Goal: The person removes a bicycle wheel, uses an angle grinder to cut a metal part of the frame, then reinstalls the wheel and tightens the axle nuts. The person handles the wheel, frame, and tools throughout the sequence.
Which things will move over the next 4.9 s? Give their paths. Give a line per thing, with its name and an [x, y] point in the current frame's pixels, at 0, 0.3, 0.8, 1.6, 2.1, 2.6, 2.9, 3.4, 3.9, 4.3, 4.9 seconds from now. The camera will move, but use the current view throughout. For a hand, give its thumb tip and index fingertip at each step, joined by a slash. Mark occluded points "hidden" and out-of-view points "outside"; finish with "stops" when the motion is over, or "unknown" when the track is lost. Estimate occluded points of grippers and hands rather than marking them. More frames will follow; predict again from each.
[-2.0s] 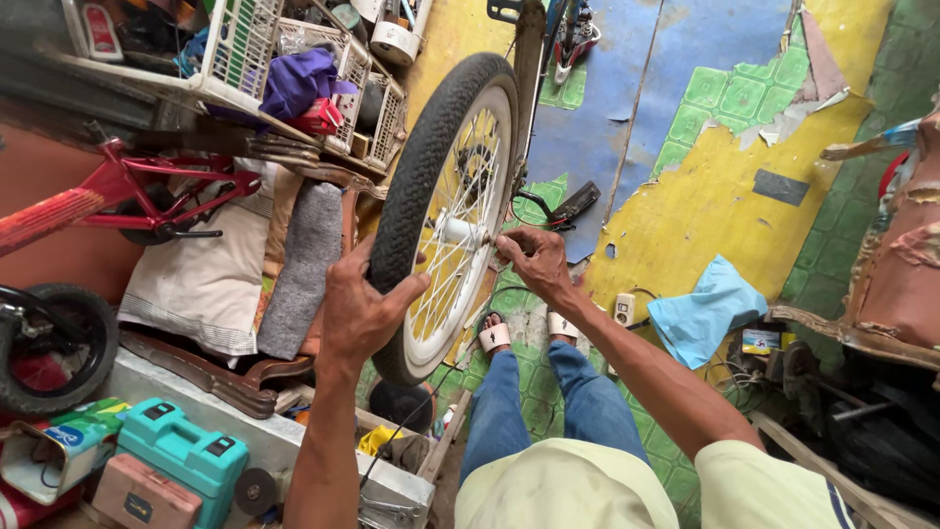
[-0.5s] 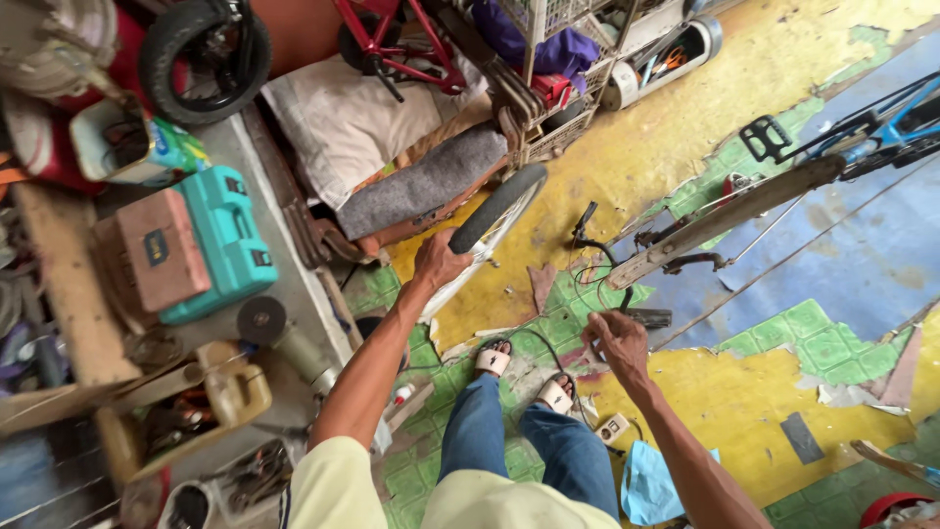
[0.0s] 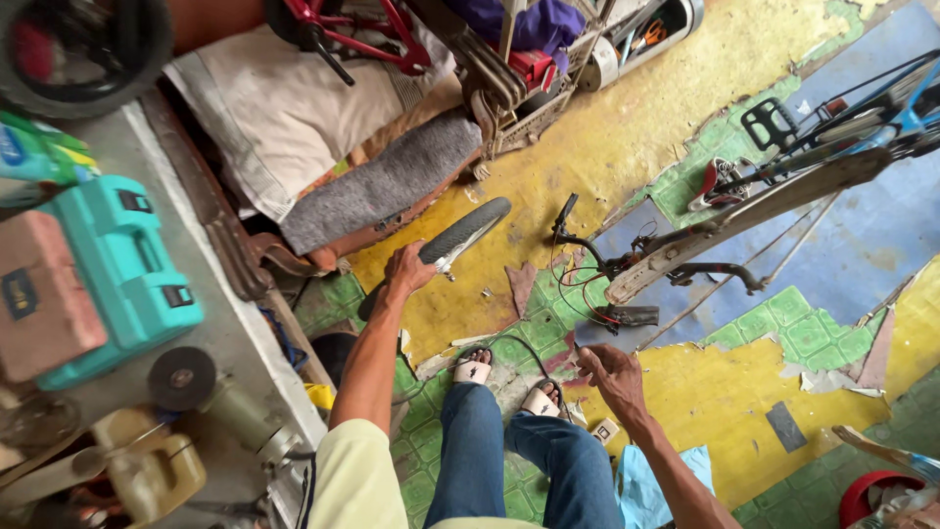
bicycle wheel with white rim and black tire: [445, 253] [425, 255] [378, 246] [375, 233] stops
gray-green corded angle grinder: [232, 407] [232, 407] [232, 407] [232, 407] [232, 407] [232, 407] [232, 407] [232, 407] [187, 385] [294, 363] [623, 330]
left hand: [439, 260]/[427, 235] [418, 261]/[412, 242] [350, 241]/[318, 205] [455, 241]/[447, 208] [549, 275]/[552, 243] [509, 274]/[489, 248] [437, 258]/[412, 242] [292, 312]/[233, 333] [290, 311]/[232, 324] [371, 341]/[351, 327] [635, 317]/[629, 297]
right hand: [584, 351]/[580, 353] [573, 371]/[572, 366] [685, 352]/[711, 336] [577, 288]/[618, 266] [564, 285]/[605, 259] [538, 275]/[557, 248] [464, 253]/[477, 218] [383, 318]/[383, 288] [440, 352]/[444, 319] [392, 390]/[411, 332] [576, 332]/[596, 287]

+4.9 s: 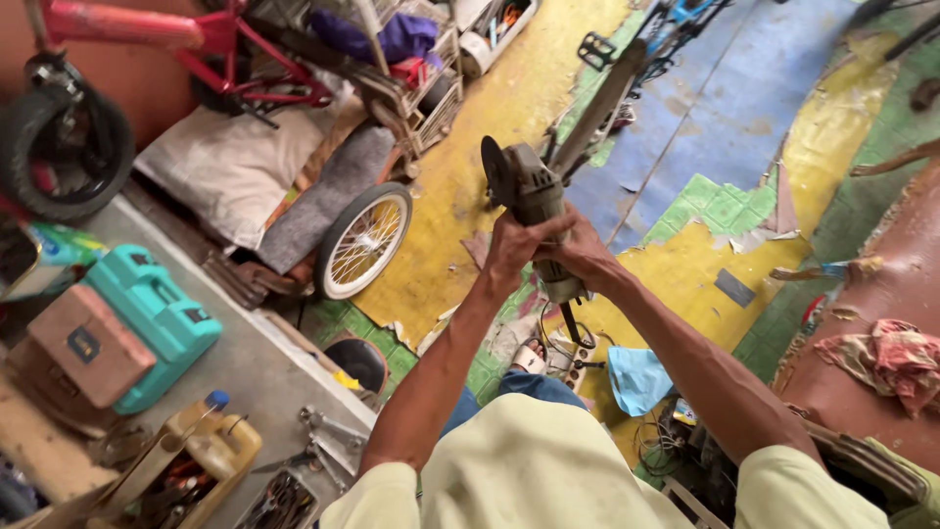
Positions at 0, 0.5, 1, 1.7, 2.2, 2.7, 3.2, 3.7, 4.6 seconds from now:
gray-green corded angle grinder: [538, 213] [582, 208] [605, 206] [640, 207] [662, 188] [657, 182] [650, 175] [643, 174] [638, 168]
left hand: [565, 219]/[559, 209] [581, 197]/[572, 194] [631, 198]/[622, 197] [676, 198]/[668, 201] [700, 177]/[688, 180] [703, 175]/[694, 194] [694, 161]/[692, 177] [687, 159]/[686, 175] [683, 152]/[684, 172]
right hand: [530, 251]/[537, 214] [597, 300]/[589, 206] [631, 299]/[634, 213] [672, 305]/[677, 214] [661, 246]/[684, 196] [666, 214]/[677, 186] [666, 203]/[676, 179] [666, 201]/[673, 175] [663, 196]/[671, 168]

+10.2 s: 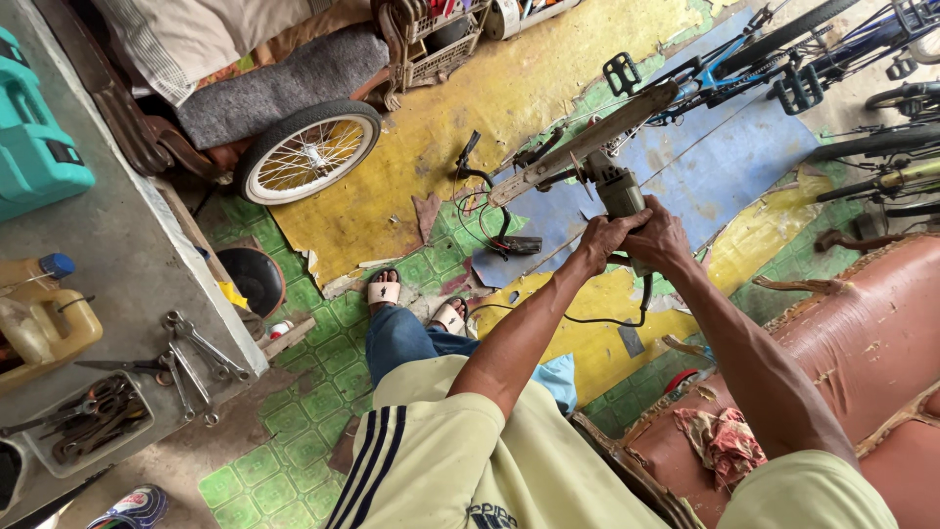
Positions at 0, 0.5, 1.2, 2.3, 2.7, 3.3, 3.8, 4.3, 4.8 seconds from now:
gray-green corded angle grinder: [621, 203] [619, 200] [622, 199] [609, 168] [619, 163] [621, 158] [621, 146] [602, 149] [600, 145]
left hand: [658, 205]/[647, 219] [655, 203]/[642, 217] [658, 204]/[646, 220] [645, 170]/[634, 186] [656, 163]/[630, 172] [658, 155]/[637, 173] [660, 145]/[640, 157] [640, 146]/[630, 162] [638, 145]/[625, 155]
right hand: [611, 237]/[635, 206] [609, 235]/[632, 205] [612, 234]/[634, 205] [602, 201]/[623, 173] [608, 189]/[627, 170] [613, 185]/[632, 162] [613, 175]/[633, 151] [595, 182]/[617, 157] [594, 179]/[614, 154]

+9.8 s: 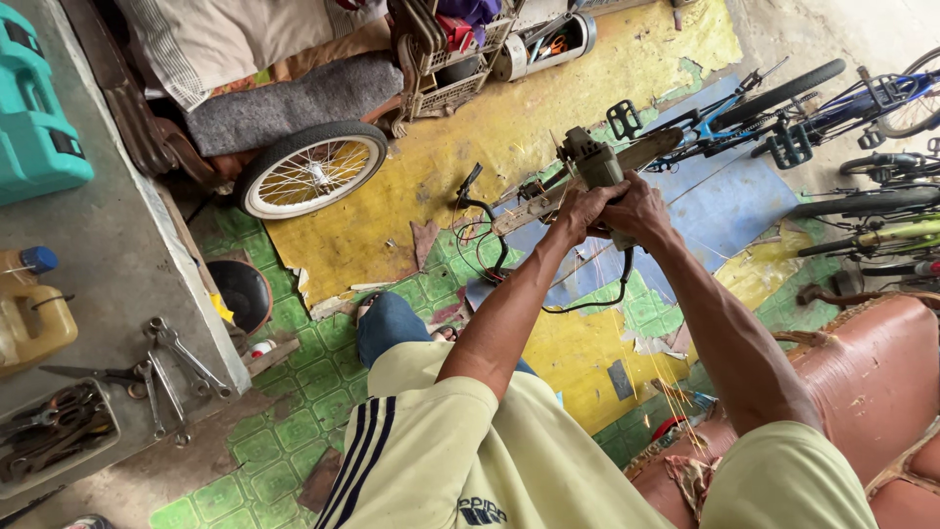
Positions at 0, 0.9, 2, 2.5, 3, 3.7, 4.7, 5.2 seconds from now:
gray-green corded angle grinder: [599, 175] [600, 174] [635, 205] [638, 228] [633, 220] [567, 195] [366, 189] [278, 189]
left hand: [636, 175]/[623, 189] [640, 173]/[625, 188] [671, 210]/[641, 233] [673, 234]/[652, 254] [652, 245]/[636, 253] [589, 287]/[552, 241] [390, 257]/[387, 244] [316, 255]/[301, 230]
right hand: [591, 209]/[614, 183] [592, 206]/[612, 181] [625, 237]/[641, 206] [630, 257]/[651, 233] [624, 250]/[637, 232] [546, 238]/[564, 210] [360, 235]/[375, 206] [285, 229]/[294, 213]

